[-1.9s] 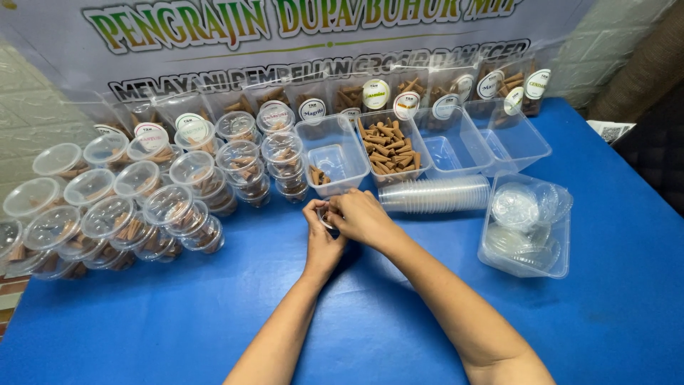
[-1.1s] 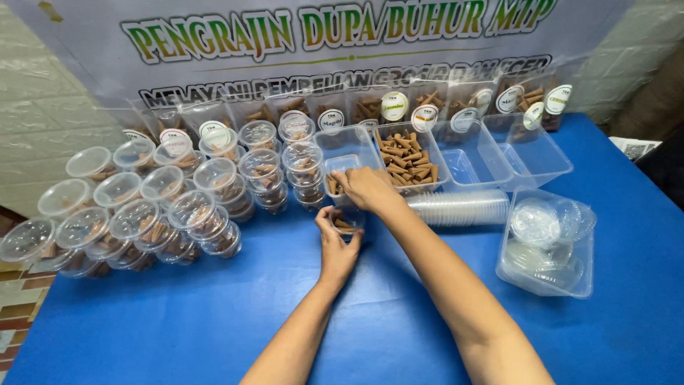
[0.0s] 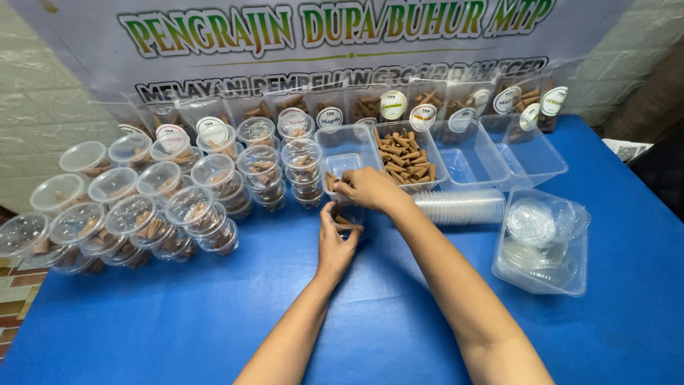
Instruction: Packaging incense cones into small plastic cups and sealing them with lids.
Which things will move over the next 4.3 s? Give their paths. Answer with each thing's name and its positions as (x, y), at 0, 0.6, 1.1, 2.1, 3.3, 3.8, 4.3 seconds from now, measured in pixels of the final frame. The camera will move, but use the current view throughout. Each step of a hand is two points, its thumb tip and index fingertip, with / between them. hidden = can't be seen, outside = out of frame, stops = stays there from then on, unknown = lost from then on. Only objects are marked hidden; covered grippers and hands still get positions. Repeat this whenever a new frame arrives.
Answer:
small clear plastic cup: (346, 218) (344, 222) (358, 236) (380, 245) (385, 249) stops
stack of clear round lids: (530, 219) (530, 219) (530, 219) (530, 219) (503, 218) (513, 217) (513, 216)
small bunch of brown incense cones: (339, 187) hidden hidden hidden (387, 252) stops
left hand: (363, 227)/(335, 201) (365, 230)/(342, 202) (376, 244)/(363, 214) (398, 265)/(384, 226) (504, 246)/(500, 222) (502, 245)/(498, 218) (508, 242)/(497, 207)
right hand: (333, 181)/(345, 189) (349, 217)/(345, 204) (364, 233)/(362, 221) (380, 238)/(382, 236) (490, 224)/(501, 202) (493, 231)/(498, 209) (501, 219)/(500, 196)

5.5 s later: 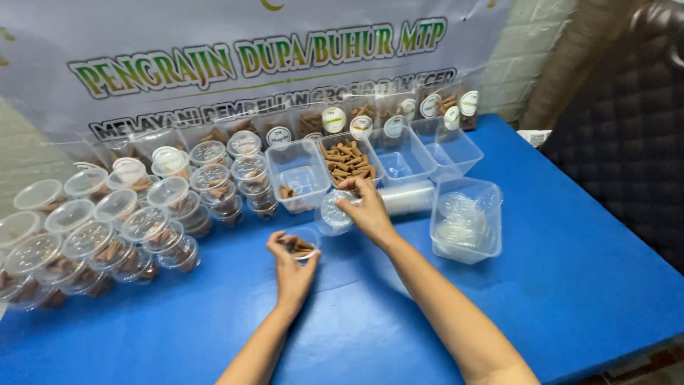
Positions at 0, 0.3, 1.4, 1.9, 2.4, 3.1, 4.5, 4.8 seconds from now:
small clear plastic cup: (301, 245) (281, 247) (285, 242) (297, 240) (297, 239) (299, 235) (307, 240) (309, 241)
stack of clear round lids: (337, 211) (313, 234) (309, 239) (310, 243) (310, 243) (310, 243) hidden hidden
single clear round lid: hidden hidden (316, 233) (299, 235) (298, 235) (299, 232) (307, 237) (309, 238)
small bunch of brown incense cones: (301, 248) (281, 250) (285, 243) (298, 241) (297, 240) (299, 234) (306, 240) (309, 242)
left hand: (319, 254)/(284, 232) (299, 252)/(258, 237) (306, 246)/(267, 226) (320, 252)/(289, 227) (296, 243)/(284, 229) (291, 239)/(284, 225) (294, 244)/(290, 228) (296, 246)/(285, 223)
right hand: (334, 203)/(337, 188) (319, 225)/(317, 211) (311, 234)/(311, 218) (297, 253)/(297, 233) (297, 256)/(298, 224) (312, 221)/(307, 214) (312, 222)/(311, 216) (310, 223)/(309, 220)

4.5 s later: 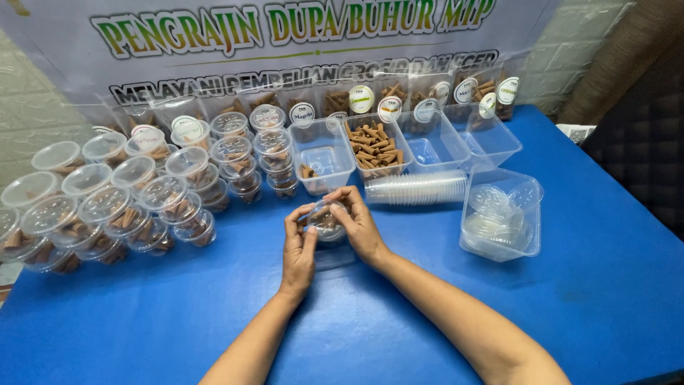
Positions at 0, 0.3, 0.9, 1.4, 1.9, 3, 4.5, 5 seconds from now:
left hand: (312, 227)/(309, 209) (314, 229)/(304, 204) (326, 233)/(311, 217) (328, 234)/(311, 216) (328, 233)/(311, 213) (317, 227)/(319, 214) stops

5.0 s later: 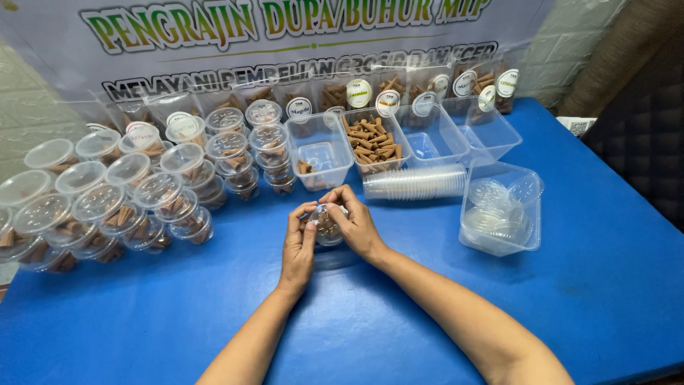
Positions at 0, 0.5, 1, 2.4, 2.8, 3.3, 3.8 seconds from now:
small clear plastic cup: (327, 226) (329, 224) (331, 222) (302, 218) (269, 219) (241, 217) (236, 215)
single clear round lid: (327, 222) (329, 221) (331, 219) (302, 214) (267, 213) (241, 212) (235, 212)
small bunch of brown incense cones: (327, 226) (328, 224) (330, 222) (302, 219) (269, 221) (242, 219) (237, 219)
left hand: (310, 223)/(314, 210) (316, 225)/(314, 213) (320, 226)/(315, 211) (284, 221)/(277, 206) (251, 224)/(250, 219) (239, 228)/(222, 223) (235, 224)/(216, 228)
right hand: (328, 205)/(329, 204) (329, 204)/(331, 203) (333, 200)/(333, 201) (318, 216)/(323, 195) (284, 243)/(283, 215) (259, 226)/(254, 206) (254, 226)/(248, 206)

